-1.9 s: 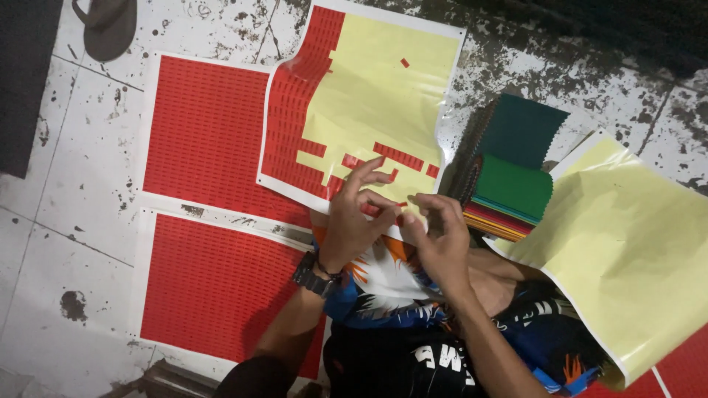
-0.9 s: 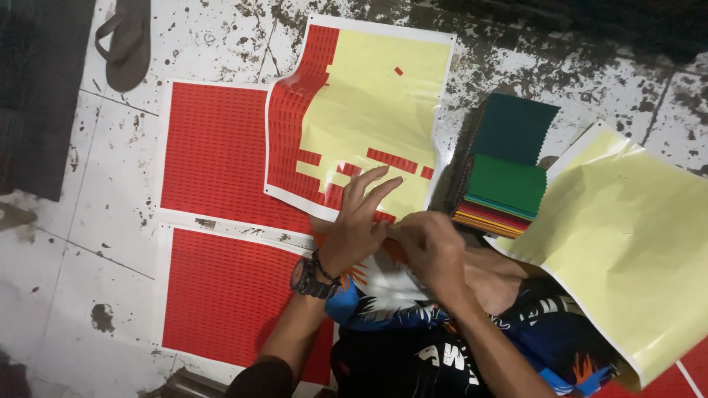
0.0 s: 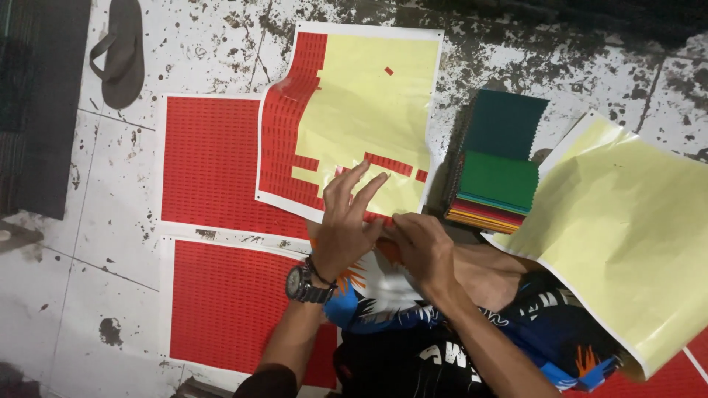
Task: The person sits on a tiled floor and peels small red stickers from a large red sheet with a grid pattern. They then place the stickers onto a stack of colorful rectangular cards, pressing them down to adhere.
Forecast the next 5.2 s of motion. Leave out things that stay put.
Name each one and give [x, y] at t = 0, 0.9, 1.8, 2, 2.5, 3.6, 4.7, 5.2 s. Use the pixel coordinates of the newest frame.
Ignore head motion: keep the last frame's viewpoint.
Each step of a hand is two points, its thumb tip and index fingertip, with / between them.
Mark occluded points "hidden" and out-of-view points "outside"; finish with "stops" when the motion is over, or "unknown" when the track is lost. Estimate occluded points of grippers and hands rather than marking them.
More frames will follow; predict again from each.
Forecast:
small red sticker: hidden hidden hidden hidden hidden [526, 126] [486, 100] hidden
left hand: [384, 214]/[387, 175] [368, 202]/[343, 165] [379, 217]/[376, 168] [381, 215]/[376, 168] [378, 217]/[375, 167] [507, 94]/[521, 126] [473, 116]/[479, 100] [473, 120]/[480, 103]
right hand: [386, 229]/[391, 221] [396, 238]/[401, 236] [386, 231]/[389, 221] [386, 226]/[390, 219] [381, 226]/[384, 221] [543, 131]/[536, 124] [490, 105]/[490, 108] [500, 105]/[502, 95]

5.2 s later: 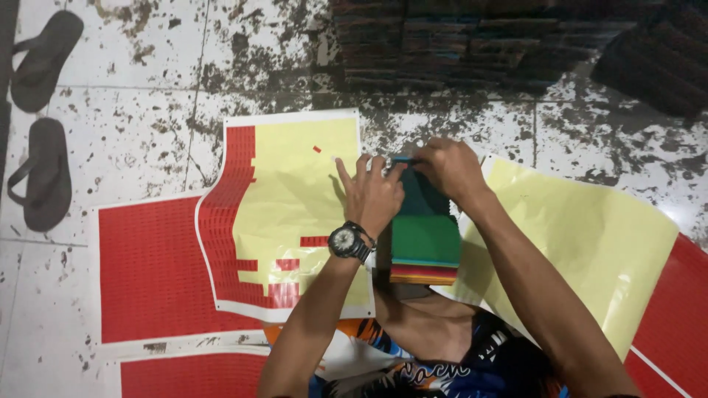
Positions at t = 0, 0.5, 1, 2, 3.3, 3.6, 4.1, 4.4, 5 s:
small red sticker: hidden hidden hidden hidden hidden hidden hidden [403, 181] [406, 167]
left hand: [396, 185]/[399, 169] [384, 178]/[397, 145] [389, 174]/[394, 151] [396, 182]/[399, 168] [397, 182]/[397, 174] [396, 183]/[401, 170] [379, 175]/[379, 148] [388, 165]/[390, 144] [398, 185]/[397, 182]
right hand: [417, 166]/[417, 158] [424, 200]/[423, 191] [418, 174]/[416, 174] [415, 166]/[421, 165] [407, 168]/[410, 174] [412, 174]/[421, 161] [423, 177]/[425, 178] [415, 185]/[411, 180] [410, 167]/[410, 172]

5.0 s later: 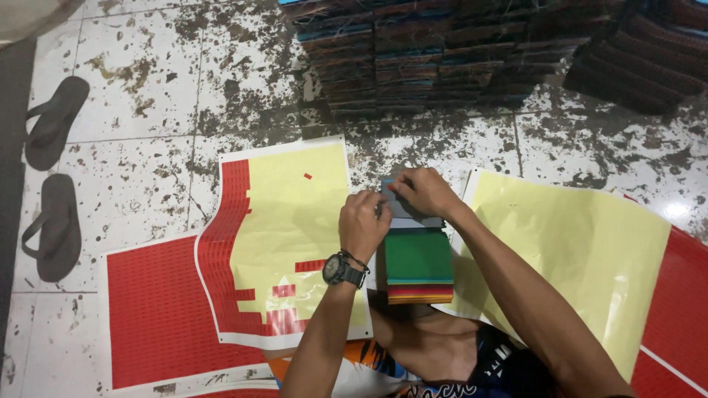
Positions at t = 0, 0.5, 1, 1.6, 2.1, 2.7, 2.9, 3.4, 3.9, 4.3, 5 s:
small red sticker: hidden hidden hidden hidden hidden [389, 210] [392, 194] [390, 188] hidden hidden hidden
left hand: [385, 207]/[385, 203] [386, 208]/[382, 200] [385, 209]/[389, 191] [374, 186]/[368, 169] [391, 166]/[390, 156] [381, 172]/[375, 165] [369, 185]/[366, 179] [385, 206]/[382, 197] [383, 205]/[389, 190] [366, 185]/[364, 172] [355, 165]/[359, 162]
right hand: [396, 188]/[397, 192] [394, 189]/[399, 194] [405, 188]/[403, 175] [409, 225]/[407, 216] [393, 212]/[390, 210] [392, 211]/[391, 211] [399, 198]/[396, 201] [396, 190]/[401, 193] [405, 189]/[401, 177] [405, 194]/[412, 196] [403, 207]/[398, 205]

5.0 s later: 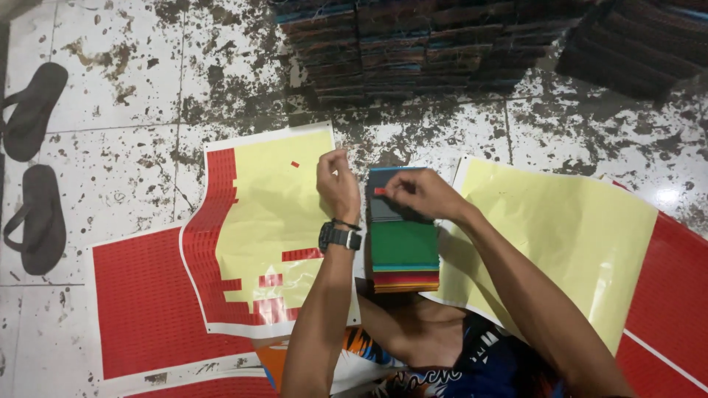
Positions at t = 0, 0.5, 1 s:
left hand: [341, 155]/[346, 151] [372, 196]/[368, 189] [376, 195]/[377, 185]
right hand: [391, 198]/[386, 195] [382, 178]/[389, 184] [394, 181]/[393, 171]

